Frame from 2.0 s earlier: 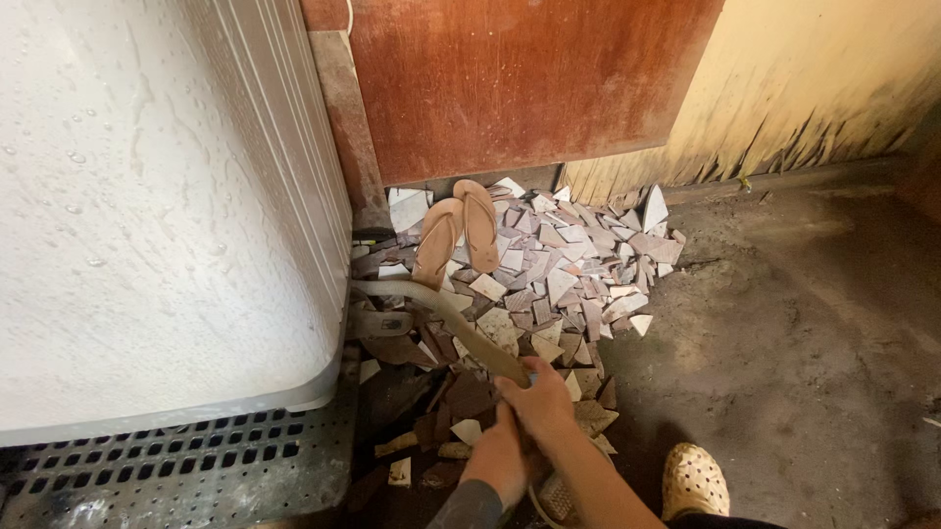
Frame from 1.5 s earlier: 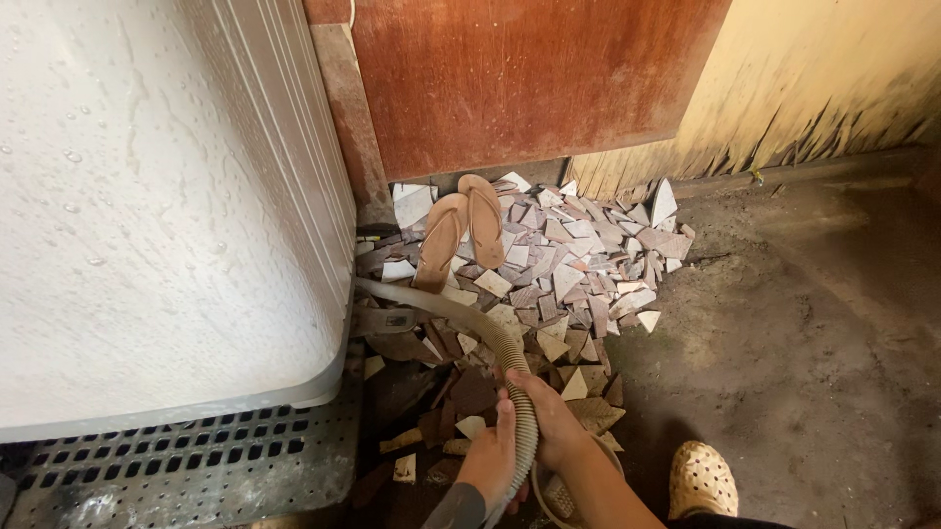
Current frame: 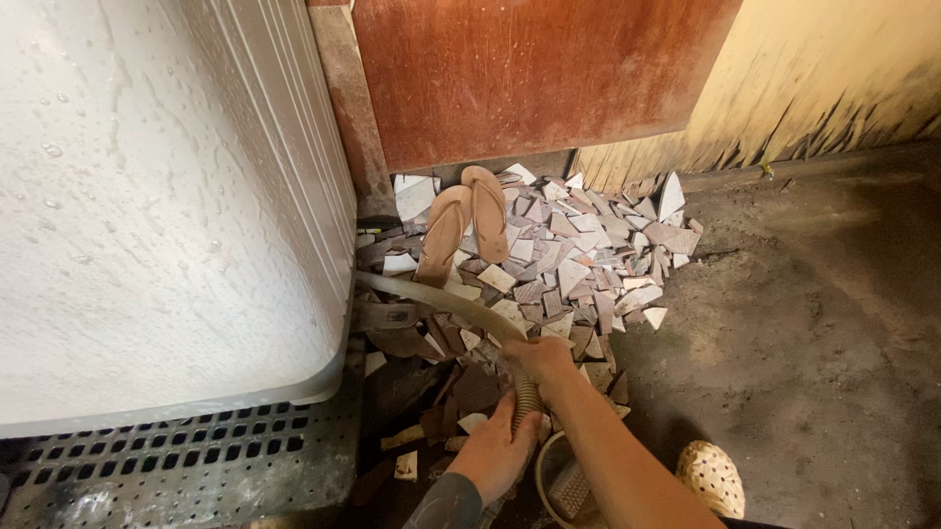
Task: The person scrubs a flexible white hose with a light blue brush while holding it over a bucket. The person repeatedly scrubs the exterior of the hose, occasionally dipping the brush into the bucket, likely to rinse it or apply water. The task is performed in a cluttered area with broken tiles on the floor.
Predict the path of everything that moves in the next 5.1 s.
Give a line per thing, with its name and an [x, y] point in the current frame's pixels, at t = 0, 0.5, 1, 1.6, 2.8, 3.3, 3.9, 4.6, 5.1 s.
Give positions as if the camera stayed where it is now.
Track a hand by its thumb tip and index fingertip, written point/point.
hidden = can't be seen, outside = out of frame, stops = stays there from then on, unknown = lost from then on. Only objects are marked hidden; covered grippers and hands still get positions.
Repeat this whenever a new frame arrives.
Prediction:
white corrugated flexible hose: [485, 317] [461, 277] [489, 258] [507, 278] [515, 270] [508, 268] stops
light blue scrub brush: [569, 488] [569, 488] [569, 488] [569, 488] [570, 435] [580, 455] [459, 329] [433, 298] [454, 293]
small blue scouring pad: hidden [474, 380] [531, 408] hidden hidden hidden hidden hidden hidden
left hand: [534, 408]/[509, 386] [428, 362]/[450, 373] [508, 367]/[500, 367] [488, 381]/[489, 387] [481, 362]/[491, 375] [464, 350]/[476, 367] [448, 343]/[459, 350] [448, 353]/[472, 355] [471, 333]/[497, 340]
right hand: [506, 353]/[510, 358] [455, 376]/[456, 366] [516, 403]/[492, 419] [554, 455]/[552, 466] [567, 466]/[574, 486] [587, 449]/[604, 481] [464, 395]/[498, 390] [460, 369]/[492, 375] [467, 348]/[505, 349]

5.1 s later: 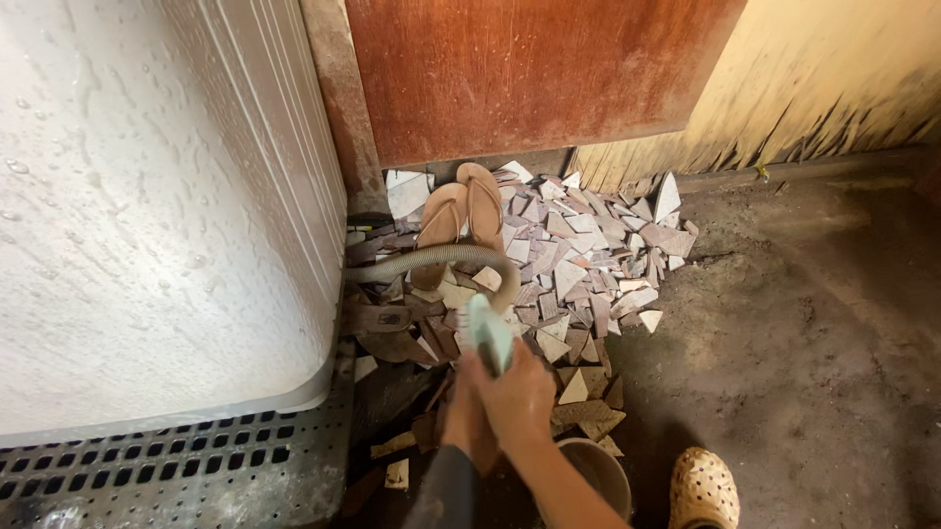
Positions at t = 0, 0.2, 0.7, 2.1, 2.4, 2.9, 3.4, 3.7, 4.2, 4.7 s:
light blue scrub brush: [488, 335] [496, 409] [506, 393] [503, 387] [496, 409] [537, 405] [498, 441] [490, 429] [486, 430] [494, 445]
left hand: [473, 341]/[498, 347] [429, 340]/[455, 337] [444, 339]/[450, 337] [468, 369]/[471, 370] [450, 353]/[453, 348] [472, 363]/[461, 370] [447, 370]/[463, 372] [456, 374]/[484, 382] [454, 386]/[480, 377] [441, 361]/[470, 370]
right hand: [469, 356]/[507, 357] [479, 436]/[506, 416] [493, 401]/[512, 395] [490, 402]/[515, 400] [487, 421]/[513, 425] [527, 404]/[532, 418] [503, 419]/[499, 440] [489, 400]/[492, 433] [480, 399]/[483, 425] [476, 432]/[499, 447]

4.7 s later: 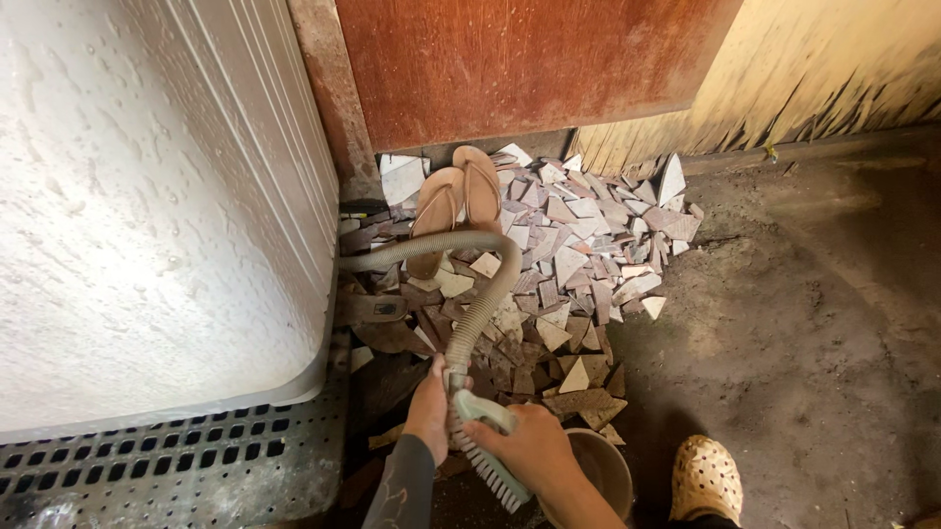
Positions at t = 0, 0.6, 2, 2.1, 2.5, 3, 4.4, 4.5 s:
white corrugated flexible hose: [509, 256] [510, 257] [495, 266] [491, 277] [490, 281] [486, 278] [475, 287] [474, 286]
light blue scrub brush: [490, 444] [492, 368] [532, 361] [531, 362] [534, 357] [525, 359] [525, 345] [527, 346]
left hand: [436, 356]/[466, 365] [455, 364]/[481, 363] [497, 337]/[499, 351] [496, 342]/[494, 360] [499, 357]/[494, 363] [498, 359]/[488, 360] [473, 325]/[496, 337] [477, 326]/[494, 337]
right hand: [471, 430]/[496, 444] [484, 357]/[501, 392] [508, 389]/[517, 388] [511, 385]/[517, 386] [512, 376]/[518, 393] [508, 391]/[515, 387] [512, 358]/[510, 369] [513, 359]/[512, 371]

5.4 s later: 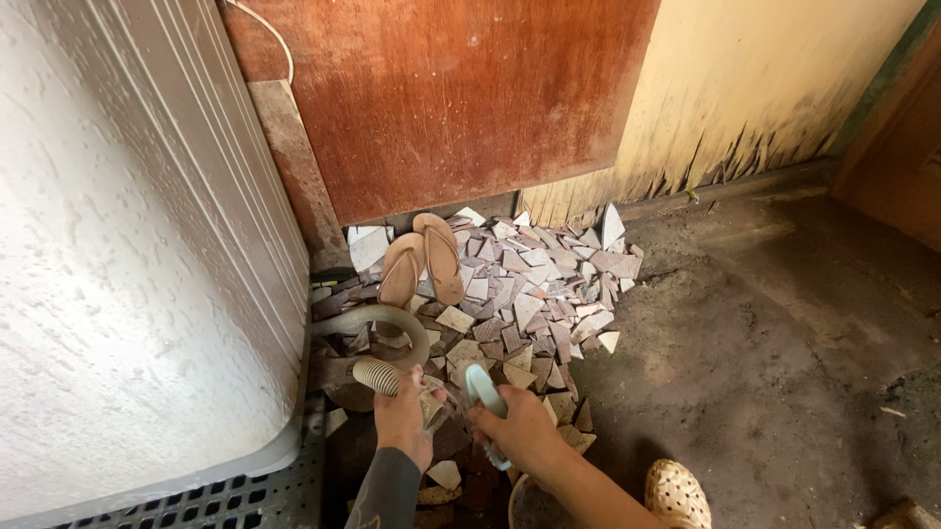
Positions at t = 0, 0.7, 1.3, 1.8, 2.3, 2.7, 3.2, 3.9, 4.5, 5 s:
white corrugated flexible hose: [416, 334] [419, 333] [339, 368] [357, 373] [344, 373] [344, 378] [349, 371] [322, 383] [321, 394] [317, 397]
light blue scrub brush: [487, 407] [469, 424] [482, 385] [505, 371] [528, 349] [483, 375] [504, 361] [468, 375] [510, 380] [540, 362]
left hand: [417, 369]/[414, 374] [360, 369]/[401, 372] [376, 359]/[386, 360] [450, 368]/[430, 366] [434, 360]/[410, 370] [444, 368]/[425, 372] [450, 370]/[438, 370] [432, 358]/[406, 366] [423, 363]/[407, 370] [422, 362]/[384, 375]
right hand: [471, 415]/[479, 419] [459, 429]/[466, 435] [478, 375]/[488, 391] [496, 360]/[518, 380] [523, 338]/[531, 351] [469, 374]/[489, 395] [495, 360]/[507, 379] [463, 383]/[482, 382] [496, 373]/[515, 393] [531, 355]/[542, 384]

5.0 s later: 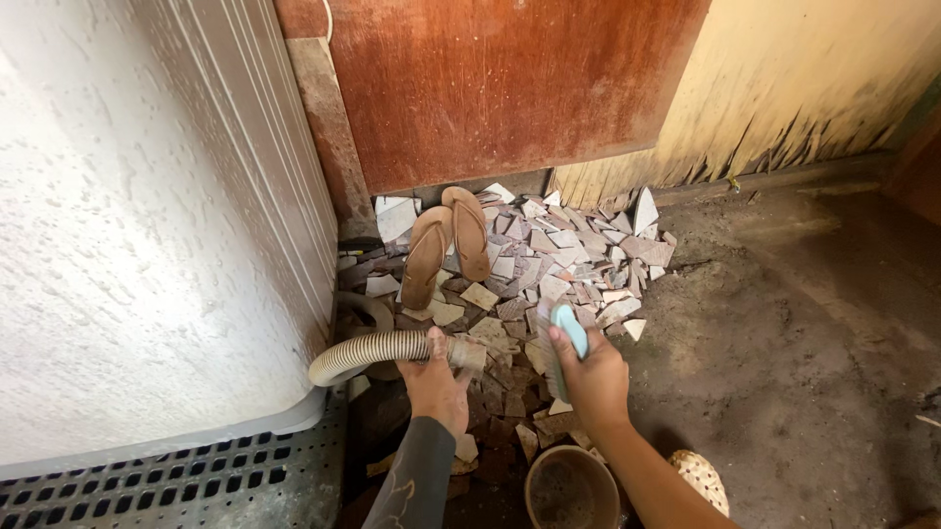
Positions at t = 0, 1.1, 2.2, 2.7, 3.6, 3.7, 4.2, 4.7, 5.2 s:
white corrugated flexible hose: [335, 361] [337, 348] [372, 329] [364, 331] [368, 323] [371, 319] [364, 303] [361, 340] [357, 349]
light blue scrub brush: [562, 341] [517, 364] [485, 387] [511, 359] [494, 363] [522, 354] [516, 343] [492, 338] [527, 318]
left hand: [441, 333]/[402, 344] [454, 336]/[427, 332] [437, 361]/[487, 371] [449, 359]/[448, 360] [433, 350]/[455, 354] [429, 348]/[441, 355] [418, 337]/[456, 353] [423, 324]/[438, 334] [441, 323]/[438, 334]
right hand: [553, 333]/[562, 363] [516, 349]/[520, 365] [467, 398]/[478, 379] [490, 370]/[504, 360] [475, 368]/[493, 354] [500, 362]/[523, 354] [504, 350]/[522, 364] [478, 369]/[504, 361] [507, 378]/[520, 326]

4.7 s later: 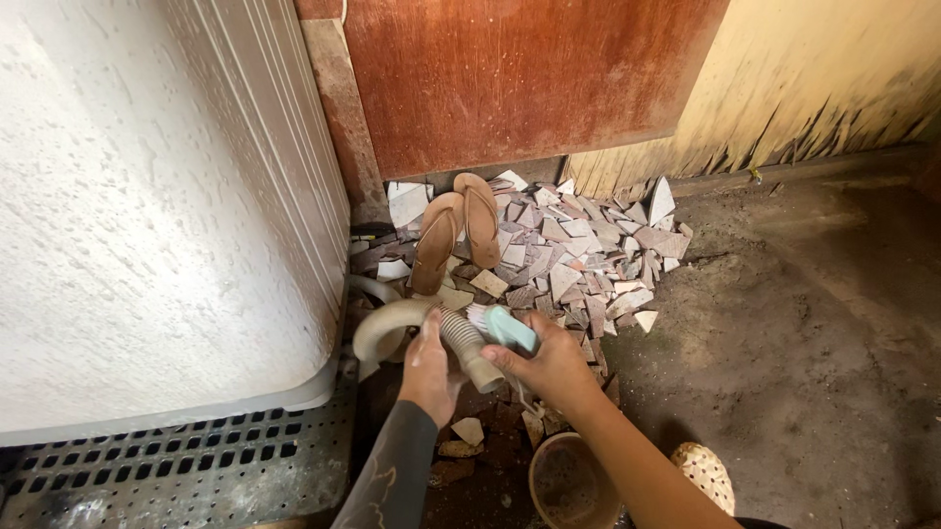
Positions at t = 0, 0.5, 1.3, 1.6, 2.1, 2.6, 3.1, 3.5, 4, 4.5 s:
white corrugated flexible hose: [375, 326] [370, 335] [470, 331] [400, 316] [402, 337] [401, 340] [396, 351] [407, 355] [387, 395] [387, 387]
light blue scrub brush: [503, 329] [538, 310] [538, 301] [542, 271] [455, 315] [461, 317] [535, 325] [542, 325] [509, 299] [458, 310]
left hand: [435, 313]/[450, 323] [453, 312]/[449, 324] [458, 301]/[432, 312] [471, 315]/[470, 341] [465, 325]/[465, 317] [446, 318]/[460, 315] [436, 313]/[455, 329] [450, 310]/[472, 338] [456, 325]/[460, 335] [449, 312]/[464, 320]
right hand: [488, 358]/[514, 352] [517, 369]/[532, 318] [529, 352]/[530, 317] [523, 323]/[534, 300] [466, 326]/[468, 308] [459, 324]/[460, 311] [526, 331]/[533, 316] [527, 321]/[541, 330] [503, 312]/[511, 315] [468, 329]/[482, 309]

